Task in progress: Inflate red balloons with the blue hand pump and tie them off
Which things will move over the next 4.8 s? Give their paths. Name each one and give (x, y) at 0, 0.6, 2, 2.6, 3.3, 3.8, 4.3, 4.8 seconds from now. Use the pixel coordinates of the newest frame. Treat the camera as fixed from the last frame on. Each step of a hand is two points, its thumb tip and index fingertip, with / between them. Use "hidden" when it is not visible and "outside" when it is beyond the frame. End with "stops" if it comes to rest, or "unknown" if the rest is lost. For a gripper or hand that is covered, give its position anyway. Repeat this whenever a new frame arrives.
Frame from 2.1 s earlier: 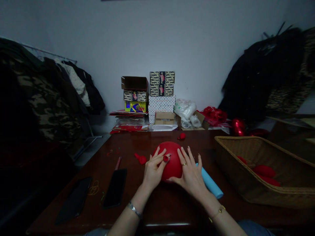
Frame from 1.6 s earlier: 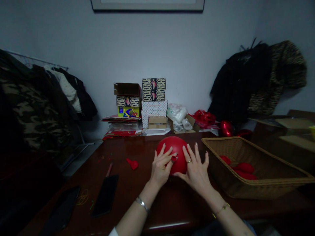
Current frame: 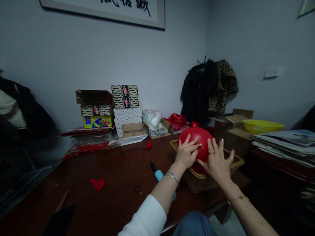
large red balloon: (196, 147) (198, 152) (198, 166) hidden hidden hidden hidden hidden
small red balloon: (98, 184) (98, 184) (98, 184) (98, 184) (100, 185) (99, 187) (104, 185) (104, 184)
blue hand pump: (161, 178) (161, 178) (161, 178) (161, 178) (158, 181) (132, 200) (130, 205) (127, 210)
left hand: (198, 150)/(203, 146) (197, 159)/(195, 149) (134, 173)/(132, 163) (86, 192)/(96, 177) (94, 186)/(95, 184) (96, 185)/(97, 183) (101, 182)/(101, 183) (103, 182)/(109, 182)
right hand: (198, 155)/(210, 140) (195, 162)/(205, 145) (148, 175)/(150, 160) (149, 184)/(150, 169) (158, 183)/(157, 171) (133, 205)/(131, 187) (128, 213)/(126, 192) (124, 215)/(124, 193)

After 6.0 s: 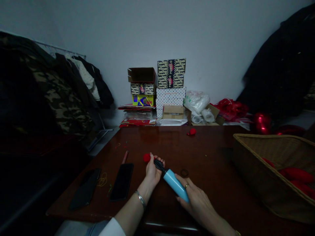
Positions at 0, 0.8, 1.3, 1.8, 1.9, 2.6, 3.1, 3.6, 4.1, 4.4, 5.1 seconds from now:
small red balloon: (147, 158) (140, 151) (146, 152) (146, 152) (143, 153) (146, 152) (145, 151) (140, 149) (145, 150) (146, 148) (139, 149)
blue hand pump: (178, 187) (184, 204) (181, 196) (175, 191) (176, 194) (182, 197) (175, 189) (184, 204) (176, 186) (177, 185) (176, 191)
right hand: (182, 199)/(177, 174) (185, 215)/(181, 191) (181, 206)/(180, 185) (176, 201)/(176, 181) (177, 205)/(178, 184) (182, 208)/(182, 187) (175, 198)/(176, 179) (188, 218)/(184, 193) (176, 196)/(177, 176) (178, 194)/(177, 174) (177, 202)/(177, 180)

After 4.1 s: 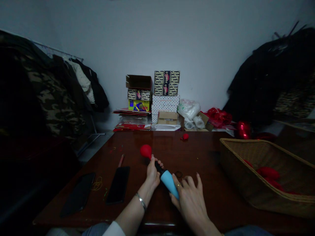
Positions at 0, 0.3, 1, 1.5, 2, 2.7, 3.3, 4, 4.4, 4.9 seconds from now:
blue hand pump: (172, 186) (173, 184) (171, 190) (183, 201) (172, 187) (183, 203) (172, 189) (178, 200) (182, 204) (174, 188)
left hand: (153, 154)/(156, 160) (150, 153)/(156, 158) (149, 152)/(150, 158) (149, 153)/(149, 158) (154, 155)/(154, 161) (148, 152)/(150, 158) (151, 153)/(153, 159) (151, 152)/(152, 158) (153, 153)/(154, 159) (157, 155)/(158, 160)
right hand: (173, 193)/(173, 175) (174, 190)/(174, 173) (174, 197)/(173, 178) (185, 209)/(182, 188) (174, 194)/(174, 177) (185, 212)/(182, 188) (173, 195)/(174, 177) (178, 208)/(179, 187) (183, 213)/(183, 191) (175, 194)/(176, 177)

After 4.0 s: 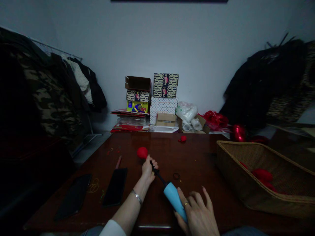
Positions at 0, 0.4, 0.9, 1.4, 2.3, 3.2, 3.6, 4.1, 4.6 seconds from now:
blue hand pump: (176, 201) (180, 205) (173, 189) (178, 204) (173, 191) (184, 208) (176, 193) (174, 191) (178, 200)
left hand: (150, 153)/(151, 160) (152, 154)/(153, 160) (155, 156)/(157, 162) (151, 154)/(153, 162) (155, 156)/(157, 163) (150, 154)/(152, 161) (153, 155)/(156, 162) (152, 154)/(155, 159) (148, 153)/(151, 159)
right hand: (177, 210)/(178, 189) (181, 214)/(181, 193) (174, 195)/(175, 178) (180, 213)/(180, 191) (174, 197)/(174, 180) (186, 218)/(184, 195) (178, 200)/(177, 183) (175, 198)/(175, 180) (180, 209)/(179, 187)

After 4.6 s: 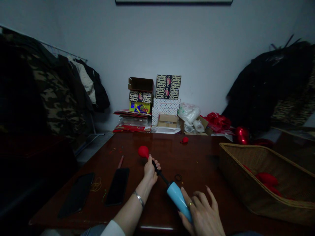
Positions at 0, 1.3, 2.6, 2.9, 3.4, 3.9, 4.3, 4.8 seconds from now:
blue hand pump: (180, 201) (174, 196) (173, 189) (171, 189) (176, 198) (185, 208) (179, 199) (175, 194)
left hand: (150, 153)/(153, 160) (150, 154)/(153, 161) (157, 155)/(159, 162) (155, 157)/(158, 161) (150, 153)/(153, 160) (150, 154)/(154, 160) (153, 154)/(156, 161) (153, 155)/(155, 162)
right hand: (182, 210)/(181, 189) (175, 203)/(175, 184) (175, 195)/(175, 178) (172, 194)/(173, 178) (178, 206)/(178, 186) (187, 217)/(186, 195) (180, 205)/(180, 187) (176, 202)/(177, 184)

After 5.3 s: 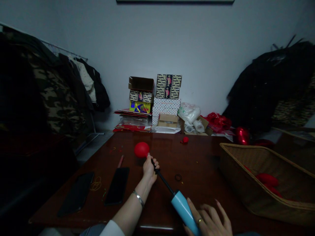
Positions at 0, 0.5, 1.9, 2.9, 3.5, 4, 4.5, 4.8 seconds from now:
small red balloon: (142, 150) (151, 151) (147, 152) (145, 151) (150, 153) (144, 150) (147, 149) (152, 152)
blue hand pump: (186, 212) (178, 195) (179, 197) (188, 213) (176, 193) (184, 210) (186, 209) (177, 195)
left hand: (149, 152)/(152, 158) (157, 156)/(160, 163) (155, 155)/(158, 162) (151, 154)/(154, 160) (158, 157)/(160, 165) (152, 154)/(155, 161) (154, 154)/(156, 162) (159, 157)/(161, 165)
right hand: (187, 222)/(186, 198) (179, 201)/(179, 184) (179, 203)/(180, 185) (190, 224)/(189, 201) (177, 200)/(178, 184) (186, 221)/(185, 197) (187, 219)/(187, 197) (178, 200)/(178, 185)

